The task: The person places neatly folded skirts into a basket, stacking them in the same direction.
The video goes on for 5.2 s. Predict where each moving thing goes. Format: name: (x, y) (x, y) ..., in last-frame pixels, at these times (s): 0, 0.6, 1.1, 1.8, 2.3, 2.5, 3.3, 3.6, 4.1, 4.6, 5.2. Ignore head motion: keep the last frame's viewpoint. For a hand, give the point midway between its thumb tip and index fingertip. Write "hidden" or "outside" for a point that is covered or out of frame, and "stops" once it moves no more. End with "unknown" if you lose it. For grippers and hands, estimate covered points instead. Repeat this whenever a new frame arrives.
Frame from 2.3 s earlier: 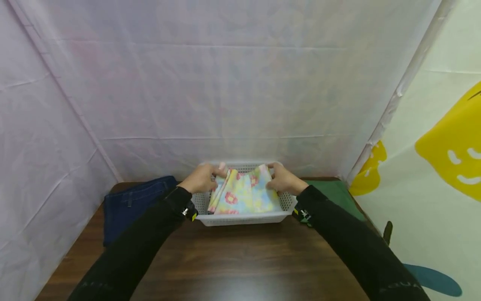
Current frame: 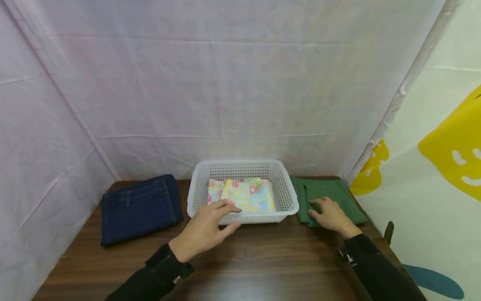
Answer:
folded green skirt: (328, 200) (329, 214) (327, 233) (320, 247) (311, 260) (305, 263) (262, 263) (251, 264) (248, 264) stops
left hand: (238, 218) (265, 228) (290, 246) (300, 258) (288, 273) (280, 275) (238, 275) (228, 276) (222, 265) (220, 258) (230, 259)
right hand: (307, 205) (307, 216) (307, 223) (307, 236) (297, 249) (289, 250) (249, 253) (254, 253) (266, 247) (265, 247) (257, 249)

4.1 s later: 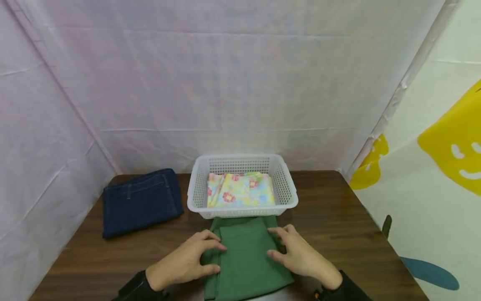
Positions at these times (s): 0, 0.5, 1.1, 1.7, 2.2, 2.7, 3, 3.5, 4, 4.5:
folded green skirt: (247, 256) (245, 256) (244, 256) (243, 256) (244, 254) (245, 253) (246, 250) (248, 226) (246, 206) (246, 186)
left hand: (222, 258) (219, 251) (230, 251) (232, 251) (230, 247) (229, 243) (230, 239) (228, 222) (227, 201) (228, 180)
right hand: (265, 240) (264, 241) (256, 242) (254, 244) (255, 240) (258, 236) (260, 232) (264, 214) (264, 195) (264, 177)

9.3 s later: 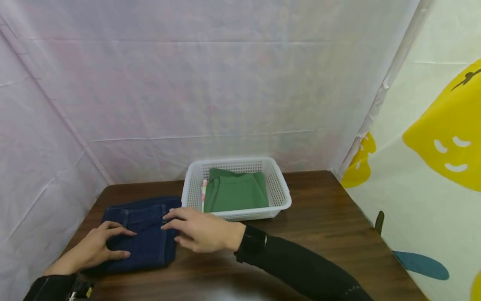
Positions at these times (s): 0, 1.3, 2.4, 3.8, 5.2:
folded dark blue denim skirt: (138, 236) (162, 265) (228, 264) (242, 262) (242, 261)
left hand: (133, 245) (151, 269) (214, 268) (214, 252) (229, 250)
right hand: (168, 234) (184, 255) (240, 246) (266, 237) (257, 239)

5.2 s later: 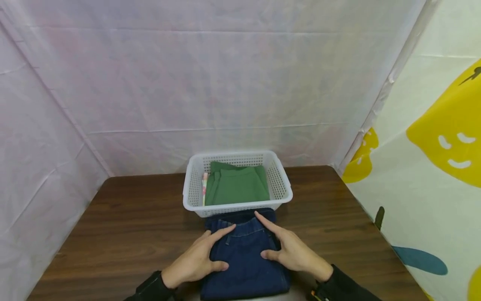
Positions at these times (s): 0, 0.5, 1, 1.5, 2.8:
folded dark blue denim skirt: (243, 255) (246, 256) (248, 254) (249, 241) (241, 185)
left hand: (230, 243) (230, 246) (230, 241) (228, 230) (223, 177)
right hand: (258, 233) (261, 234) (264, 229) (267, 216) (256, 166)

